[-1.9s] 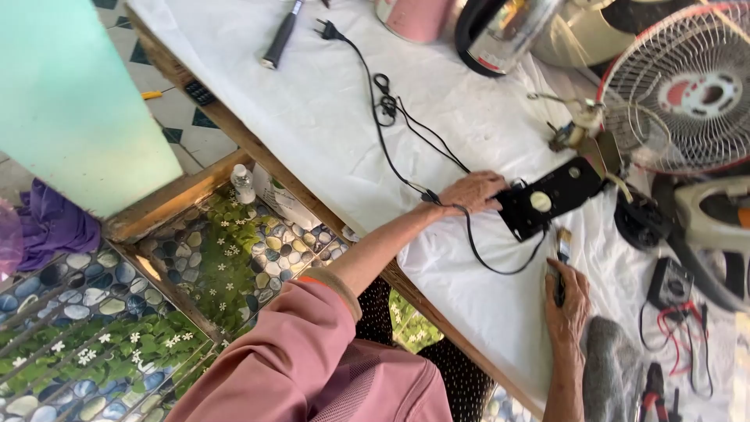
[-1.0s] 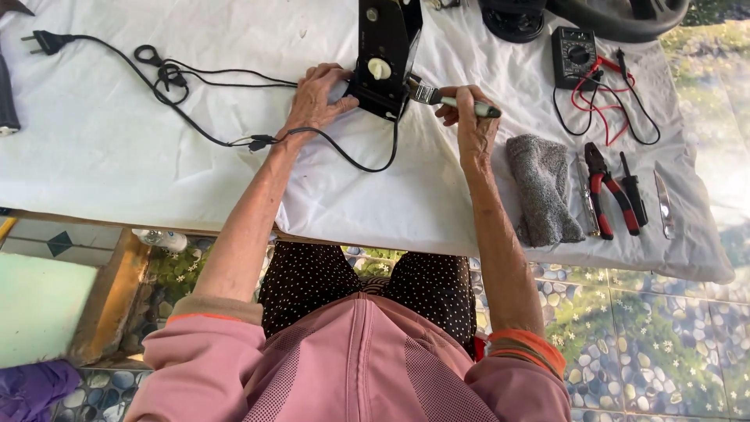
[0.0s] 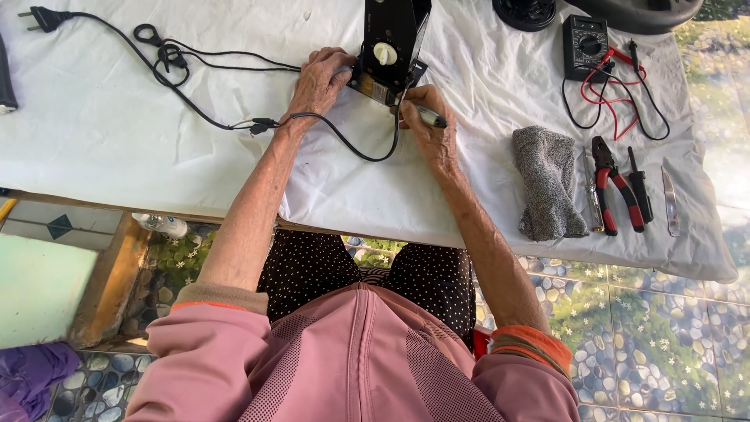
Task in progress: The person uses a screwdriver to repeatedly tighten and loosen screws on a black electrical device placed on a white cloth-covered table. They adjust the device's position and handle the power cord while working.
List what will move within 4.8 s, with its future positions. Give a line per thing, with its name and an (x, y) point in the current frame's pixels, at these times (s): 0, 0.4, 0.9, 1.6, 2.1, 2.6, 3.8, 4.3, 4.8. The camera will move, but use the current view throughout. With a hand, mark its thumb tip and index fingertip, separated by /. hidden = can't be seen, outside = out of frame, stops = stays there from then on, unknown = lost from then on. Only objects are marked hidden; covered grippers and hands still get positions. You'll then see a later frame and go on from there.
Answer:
black metal fan base with white knob: (390, 43) (389, 40) (399, 32) (398, 28) (400, 29) (404, 29) (406, 27) (407, 29) (400, 32)
small paintbrush: (403, 103) (454, 102) (435, 93) (436, 92) (434, 92) (434, 94) (436, 94) (437, 94) (464, 47)
left hand: (349, 73)/(356, 62) (346, 72)/(354, 60) (361, 80)/(358, 65) (362, 77)/(359, 65) (362, 77)/(358, 65) (364, 76)/(360, 66) (368, 76)/(361, 63) (367, 71)/(363, 60) (366, 83)/(359, 50)
right hand: (404, 102)/(404, 101) (459, 99)/(458, 98) (430, 109)/(426, 94) (431, 109)/(426, 93) (431, 106)/(425, 92) (430, 109)/(423, 93) (432, 111)/(426, 95) (432, 105)/(428, 91) (462, 45)/(463, 36)

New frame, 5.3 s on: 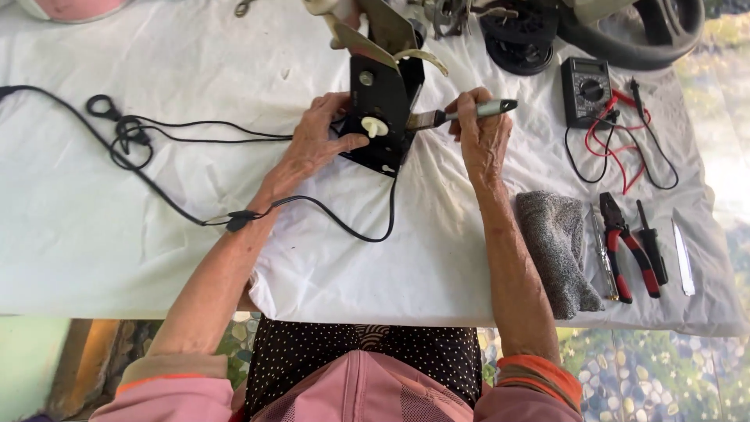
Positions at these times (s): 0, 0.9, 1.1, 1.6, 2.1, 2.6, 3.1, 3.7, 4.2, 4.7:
black metal fan base with white knob: (380, 100) (378, 106) (377, 109) (376, 109) (387, 102) (389, 101) (393, 97) stops
small paintbrush: (461, 114) (476, 122) (470, 130) (474, 117) (439, 123) (435, 147) stops
right hand: (460, 92)/(447, 108) (485, 97)/(467, 117) (471, 106)/(458, 124) (480, 99)/(467, 111) (431, 125)/(426, 109) (426, 147)/(425, 128) (431, 144)/(425, 127) stops

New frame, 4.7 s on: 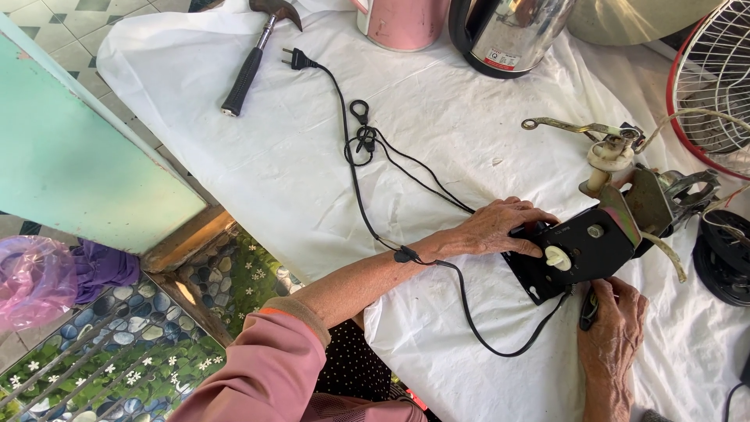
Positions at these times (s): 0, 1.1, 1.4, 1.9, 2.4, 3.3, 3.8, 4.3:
small paintbrush: (589, 305) (643, 303) (674, 314) (665, 316) (607, 306) (625, 314) stops
right hand: (588, 299)/(591, 280) (628, 286)/(633, 276) (685, 305)/(660, 290) (669, 303)/(657, 294) (596, 290)/(602, 278) (620, 290)/(609, 281) (616, 288)/(606, 279) (610, 289)/(603, 279)

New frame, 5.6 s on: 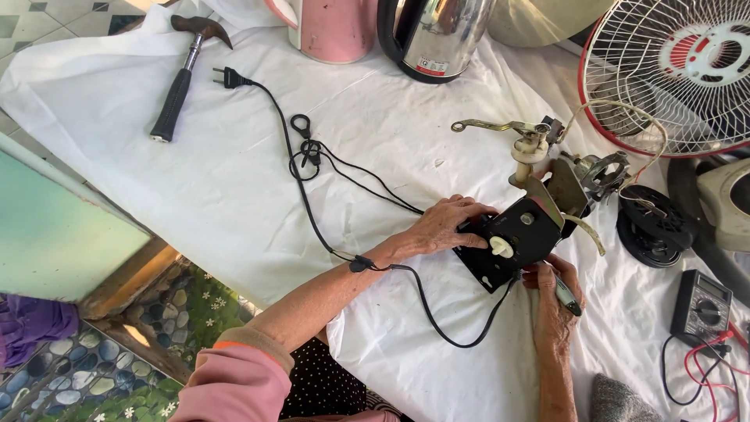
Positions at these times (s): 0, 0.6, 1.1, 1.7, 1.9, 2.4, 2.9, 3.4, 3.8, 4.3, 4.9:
black metal fan base with white knob: (526, 227) (528, 227) (527, 229) (510, 230) stops
small paintbrush: (559, 285) (560, 286) (558, 286) (557, 283) (559, 284) (558, 284) (558, 284) (557, 284) (556, 285) (553, 285) (555, 260)
right hand: (547, 265)/(542, 255) (547, 265)/(542, 255) (547, 264)/(543, 256) (546, 263)/(543, 251) (548, 262)/(544, 250) (547, 263)/(544, 252) (546, 263)/(543, 253) (545, 264)/(542, 253) (545, 264)/(542, 252) (541, 264)/(539, 253) (558, 284)/(543, 253)

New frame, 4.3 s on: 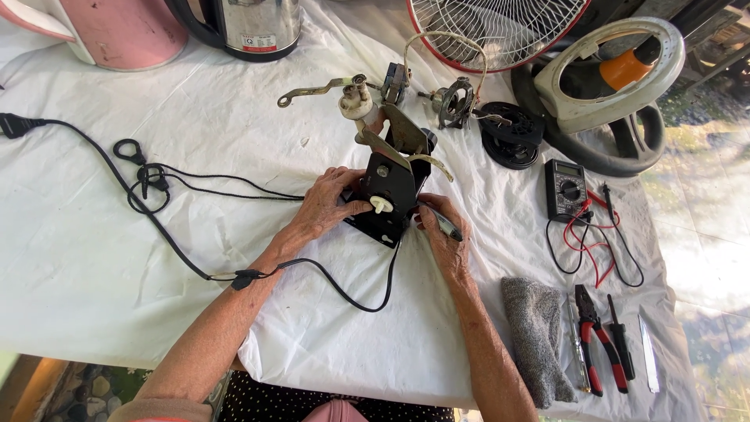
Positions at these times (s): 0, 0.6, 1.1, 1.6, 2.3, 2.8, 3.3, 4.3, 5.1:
black metal fan base with white knob: (391, 182) (391, 181) (395, 179) (398, 176) (395, 185) (394, 189) (396, 184) (409, 171) (405, 175)
small paintbrush: (438, 219) (437, 195) (441, 199) (442, 192) stops
left hand: (374, 205)/(371, 175) (370, 193)/(370, 180) (360, 179)/(370, 169) (364, 183)/(371, 169) (366, 187)/(376, 182) (367, 187)/(377, 184) (361, 187)/(373, 182) (354, 188)/(360, 177) (352, 189)/(357, 177)
right hand: (423, 205)/(419, 195) (448, 215)/(427, 192) (446, 216)/(434, 197) (423, 212)/(438, 173) (390, 221)/(421, 196) (388, 229)/(419, 203) (384, 220)/(420, 197) (401, 210)/(434, 189) (428, 203)/(439, 188)

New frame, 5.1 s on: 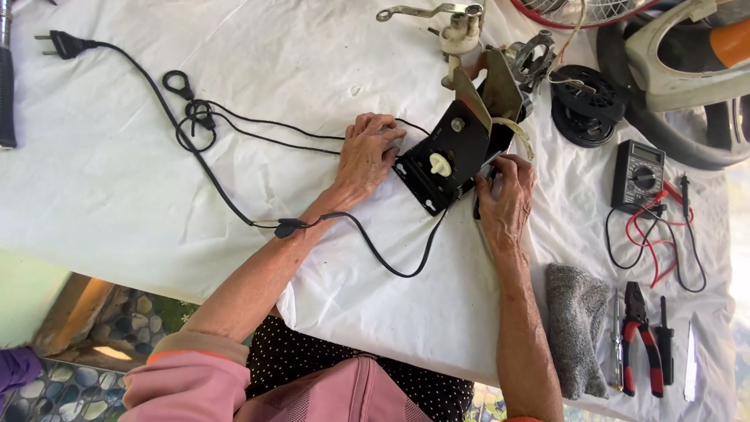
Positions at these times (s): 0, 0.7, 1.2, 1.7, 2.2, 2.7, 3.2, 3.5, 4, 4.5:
small paintbrush: (489, 178) (489, 178) (489, 178) (489, 178) (489, 178) (489, 178) (499, 166) (499, 174) (500, 173) (502, 161)
left hand: (396, 152)/(403, 139) (397, 151)/(403, 138) (398, 152)/(404, 144) (398, 151)/(403, 145) (398, 151)/(404, 144) (399, 152)/(405, 144) (399, 152)/(405, 143) (398, 152)/(404, 143) (400, 153)/(406, 144) (412, 164)/(415, 152)
right hand: (476, 176)/(493, 161) (482, 183)/(486, 164) (487, 183)/(487, 164) (490, 186)/(485, 167) (489, 184)/(486, 166) (490, 187)/(485, 168) (485, 184)/(491, 165) (485, 185)/(502, 165) (498, 190)/(510, 167) (451, 201)/(471, 163)

